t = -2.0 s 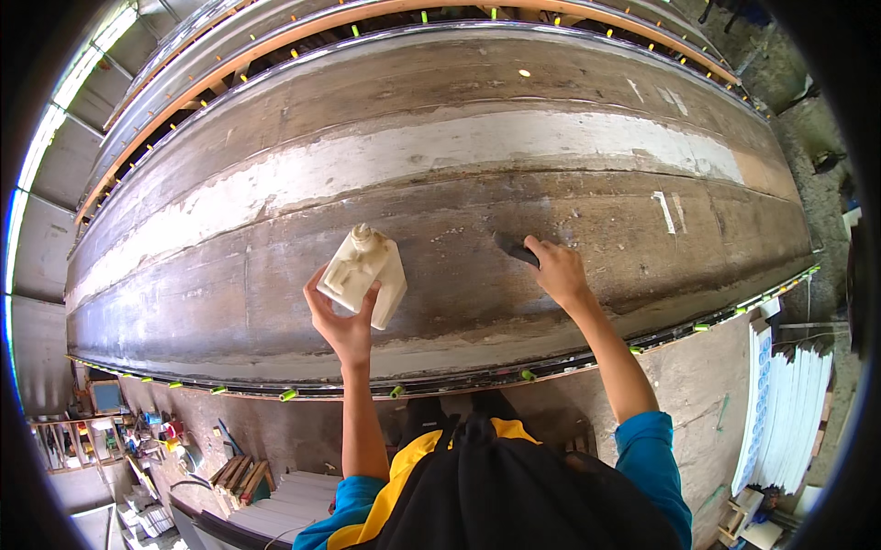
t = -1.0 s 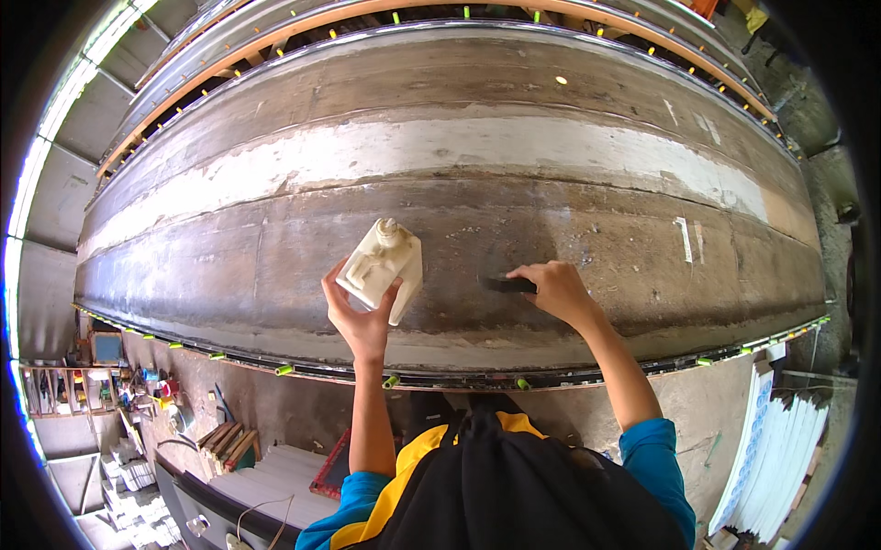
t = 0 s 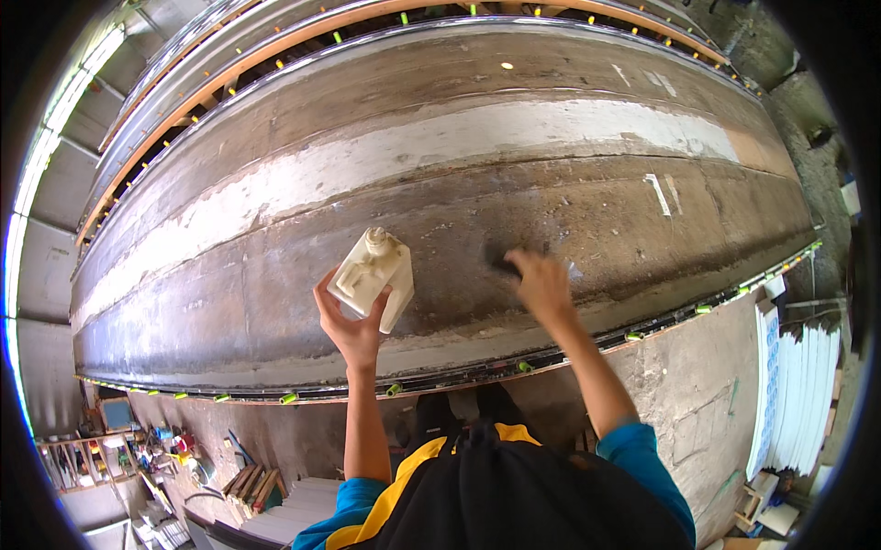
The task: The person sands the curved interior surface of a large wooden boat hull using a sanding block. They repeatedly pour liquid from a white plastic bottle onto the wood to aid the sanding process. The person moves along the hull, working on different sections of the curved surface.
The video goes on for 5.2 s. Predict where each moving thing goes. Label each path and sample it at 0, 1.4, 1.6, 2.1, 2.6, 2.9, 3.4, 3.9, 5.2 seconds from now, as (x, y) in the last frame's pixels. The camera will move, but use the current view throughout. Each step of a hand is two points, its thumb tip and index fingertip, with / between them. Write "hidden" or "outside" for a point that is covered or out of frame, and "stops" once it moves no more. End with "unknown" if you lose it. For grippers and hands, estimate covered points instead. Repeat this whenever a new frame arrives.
white plastic bottle: (374, 276) (391, 266) (414, 277) (421, 264) (419, 249) (420, 234) (345, 249) (333, 255) (337, 252)
flat black sanding block: (505, 263) (507, 262) (543, 270) (583, 276) (584, 269) (508, 266) (462, 275) (459, 273) (459, 256)
left hand: (389, 287)/(341, 267) (399, 289)/(374, 241) (432, 298)/(426, 256) (462, 279)/(480, 264) (463, 264)/(475, 228) (430, 245)/(408, 202) (352, 255)/(313, 226) (339, 263)/(301, 232) (348, 263)/(311, 234)
right hand: (519, 273)/(514, 254) (519, 284)/(531, 270) (544, 279)/(569, 266) (583, 280)/(605, 274) (586, 269)/(608, 254) (514, 264)/(536, 231) (479, 280)/(480, 259) (468, 287)/(474, 267) (471, 267)/(470, 255)

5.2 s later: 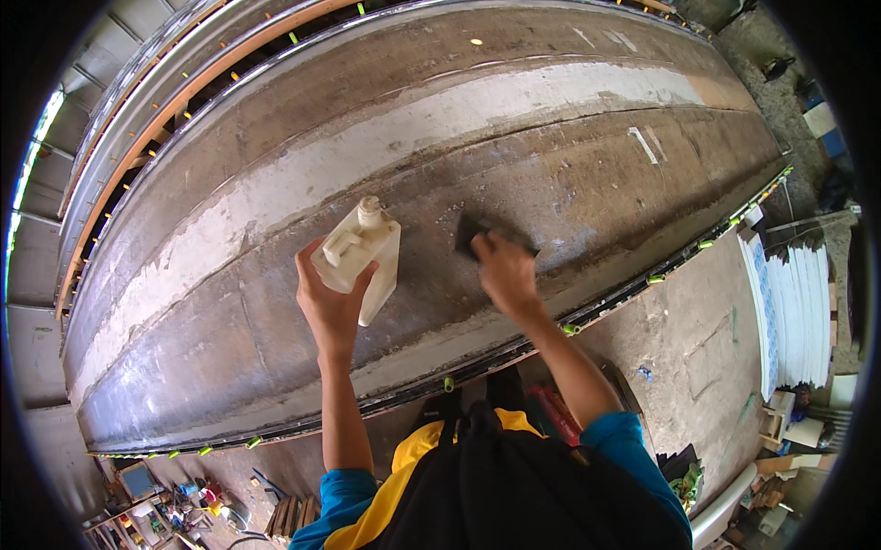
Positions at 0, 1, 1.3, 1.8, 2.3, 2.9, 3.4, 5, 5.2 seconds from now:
white plastic bottle: (361, 254) (362, 274) (361, 285) (404, 307) (409, 336) (365, 333) (327, 332) (393, 295) (311, 328)
flat black sanding block: (476, 236) (521, 297) (538, 265) (542, 276) (560, 255) (496, 261) (455, 306) (529, 231) (479, 235)
left hand: (375, 265)/(327, 241) (376, 286)/(329, 258) (378, 297)/(329, 271) (421, 316)/(368, 296) (422, 346)/(370, 335) (380, 342)/(326, 327) (344, 344)/(295, 325) (403, 307)/(366, 269) (324, 336)/(275, 314)
right hand: (490, 245)/(487, 233) (551, 301)/(532, 285) (559, 277)/(548, 260) (566, 276)/(556, 263) (582, 260)/(577, 243) (515, 279)/(503, 257) (489, 318)/(473, 298) (531, 248)/(553, 217) (482, 254)/(496, 223)

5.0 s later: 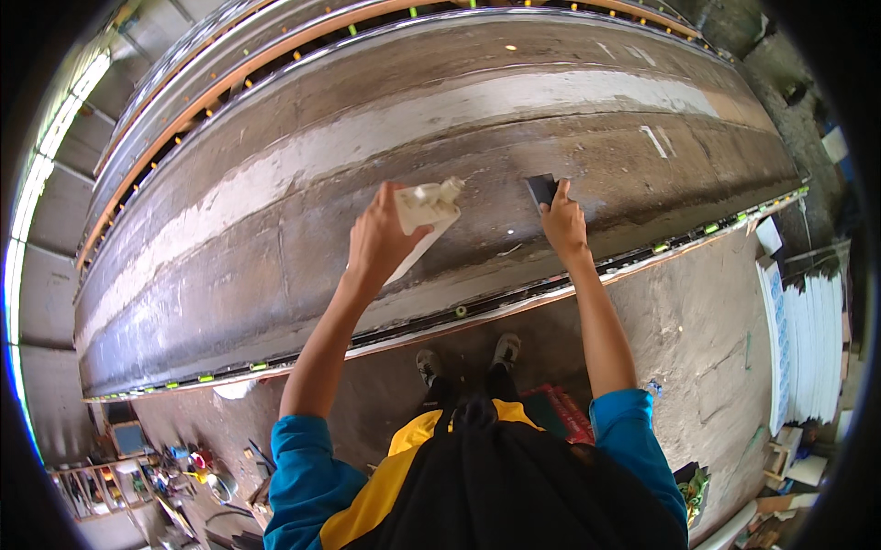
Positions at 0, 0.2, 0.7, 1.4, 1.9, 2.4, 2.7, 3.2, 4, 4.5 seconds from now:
white plastic bottle: (420, 217) (344, 238) (303, 255) (265, 273) (259, 280) (264, 275) (265, 276) (256, 281) (319, 260) (369, 239)
flat black sanding block: (542, 194) (499, 196) (498, 189) (392, 228) (390, 231) (443, 203) (426, 220) (361, 259) (458, 234) (449, 232)
left hand: (427, 230)/(401, 192) (353, 247)/(315, 221) (308, 263)/(271, 246) (273, 276)/(239, 267) (268, 283)/(234, 274) (274, 280)/(240, 269) (275, 282)/(241, 270) (266, 286)/(232, 276) (327, 269)/(288, 249) (375, 249)/(331, 226)
right hand: (544, 208)/(564, 184) (501, 212)/(514, 186) (496, 203)/(507, 178) (402, 246)/(402, 217) (399, 247)/(401, 225) (465, 239)/(458, 217) (437, 238)/(437, 217) (370, 278)/(371, 250) (462, 225)/(483, 198) (459, 229)/(473, 200)

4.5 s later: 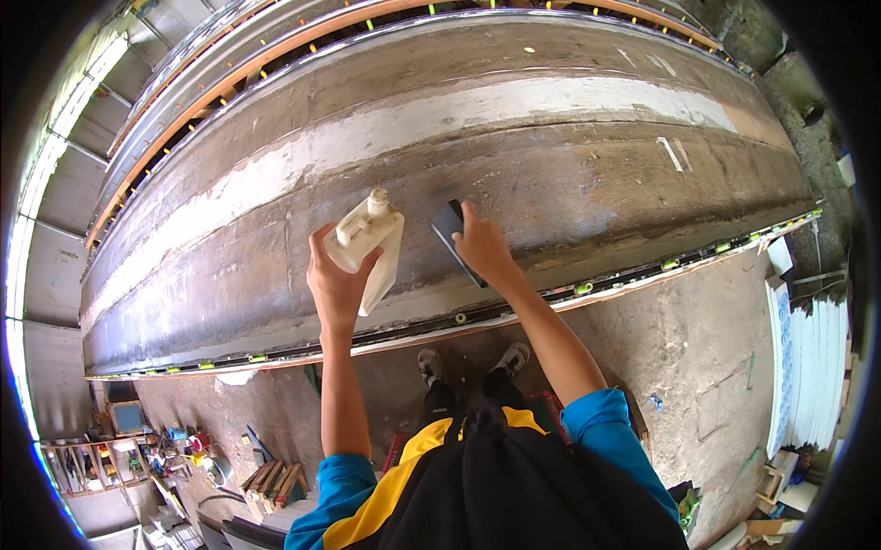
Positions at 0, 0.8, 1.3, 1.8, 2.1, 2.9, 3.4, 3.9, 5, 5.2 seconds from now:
white plastic bottle: (369, 242) (414, 213) (415, 179) (437, 165) (474, 172) (579, 195) (593, 136) (561, 152) (471, 138) (454, 137)
flat black sanding block: (453, 236) (603, 212) (559, 179) (527, 164) (585, 159) (688, 193) (713, 201) (700, 194) (535, 139) (624, 141)
left hand: (375, 253)/(331, 228) (422, 223)/(382, 192) (426, 191)/(392, 161) (445, 178)/(414, 145) (489, 185)/(463, 149) (604, 213)/(615, 185) (616, 151)/(623, 126) (592, 166)/(594, 135) (484, 144)/(441, 132) (465, 147)/(421, 136)
right hand: (463, 234)/(478, 205) (605, 199)/(622, 185) (560, 171)/(579, 152) (539, 150)/(563, 132) (595, 154)/(615, 141) (696, 189)/(701, 183) (723, 200)/(726, 199) (712, 192)/(714, 191) (547, 145)/(551, 133) (611, 136)/(619, 116)

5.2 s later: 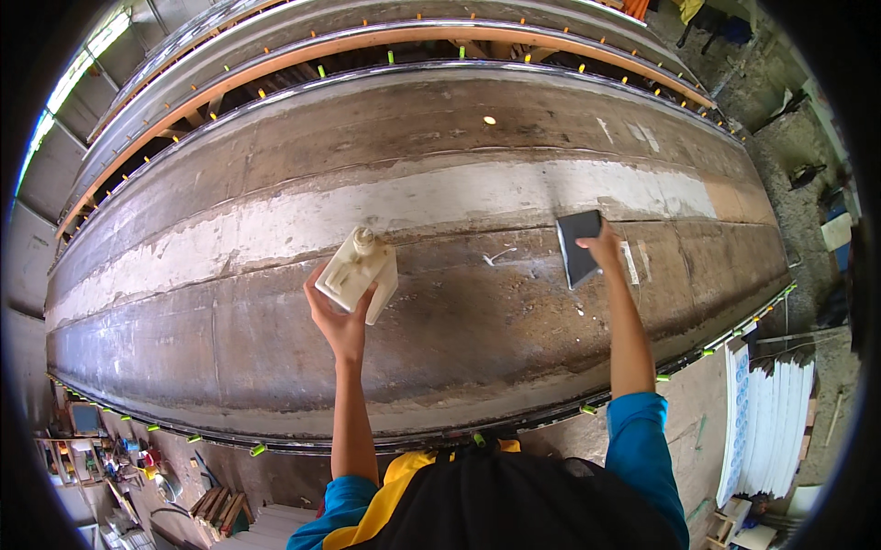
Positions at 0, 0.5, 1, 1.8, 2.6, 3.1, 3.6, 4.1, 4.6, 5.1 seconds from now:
white plastic bottle: (359, 272) (356, 272) (357, 284) (438, 325) (454, 353) (438, 344) (431, 339) (443, 339) (436, 341) (441, 346)
flat black sanding block: (578, 245) (483, 253) (503, 258) (580, 235) (537, 288) (541, 294) (531, 311) (588, 300) (590, 313) (608, 292)
left hand: (369, 286)/(324, 268) (368, 286)/(324, 264) (382, 295)/(333, 271) (455, 333)/(399, 319) (468, 357)/(411, 354) (452, 353)/(397, 337) (442, 350)/(395, 325) (456, 353)/(409, 320) (445, 353)/(398, 324) (449, 359)/(400, 329)
right hand: (563, 239)/(579, 213) (487, 251)/(508, 223) (511, 256)/(529, 230) (581, 232)/(586, 209) (548, 297)/(544, 285) (547, 312)/(552, 295) (538, 332)/(545, 312) (579, 308)/(597, 292) (586, 325)/(594, 309) (604, 304)/(611, 289)

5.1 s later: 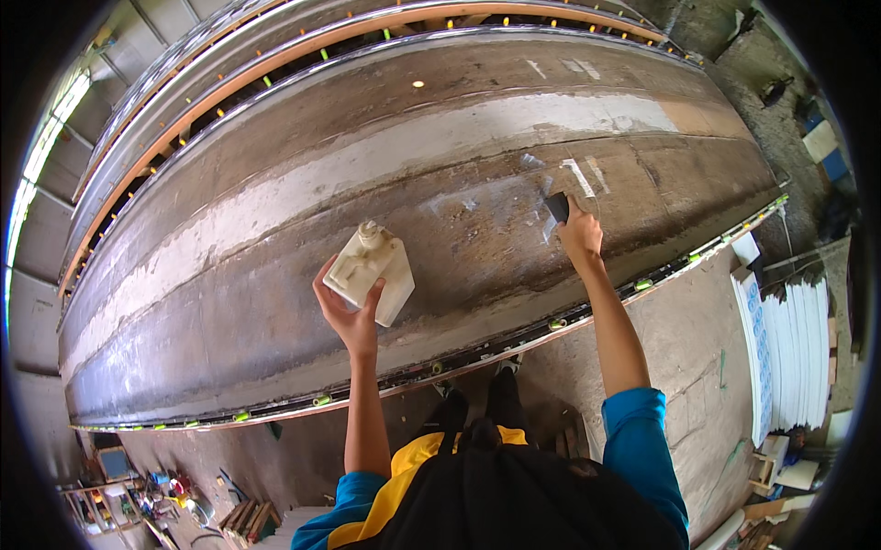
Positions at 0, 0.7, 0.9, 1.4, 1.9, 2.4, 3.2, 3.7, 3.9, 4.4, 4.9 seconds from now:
white plastic bottle: (370, 271) (361, 280) (355, 284) (344, 255) (328, 229) (330, 223) (332, 214) (363, 206) (360, 212) (309, 250) (283, 261)
flat black sanding block: (557, 208) (492, 210) (468, 222) (441, 241) (495, 174) (497, 175) (520, 172) (503, 162) (414, 178) (423, 182) (438, 176)
left hand: (379, 281)/(332, 261) (370, 288)/(321, 282) (366, 290)/(317, 288) (358, 259)/(310, 258) (338, 235)/(297, 229) unknown
right hand: (557, 221)/(561, 204) (496, 227)/(492, 212) (482, 227)/(478, 202) (458, 238)/(449, 220) (482, 174)/(492, 154) (487, 174)/(499, 148) (509, 170)/(525, 151) (499, 162)/(503, 141) (438, 178)/(421, 161) (438, 186)/(423, 165) (439, 175)/(440, 149)

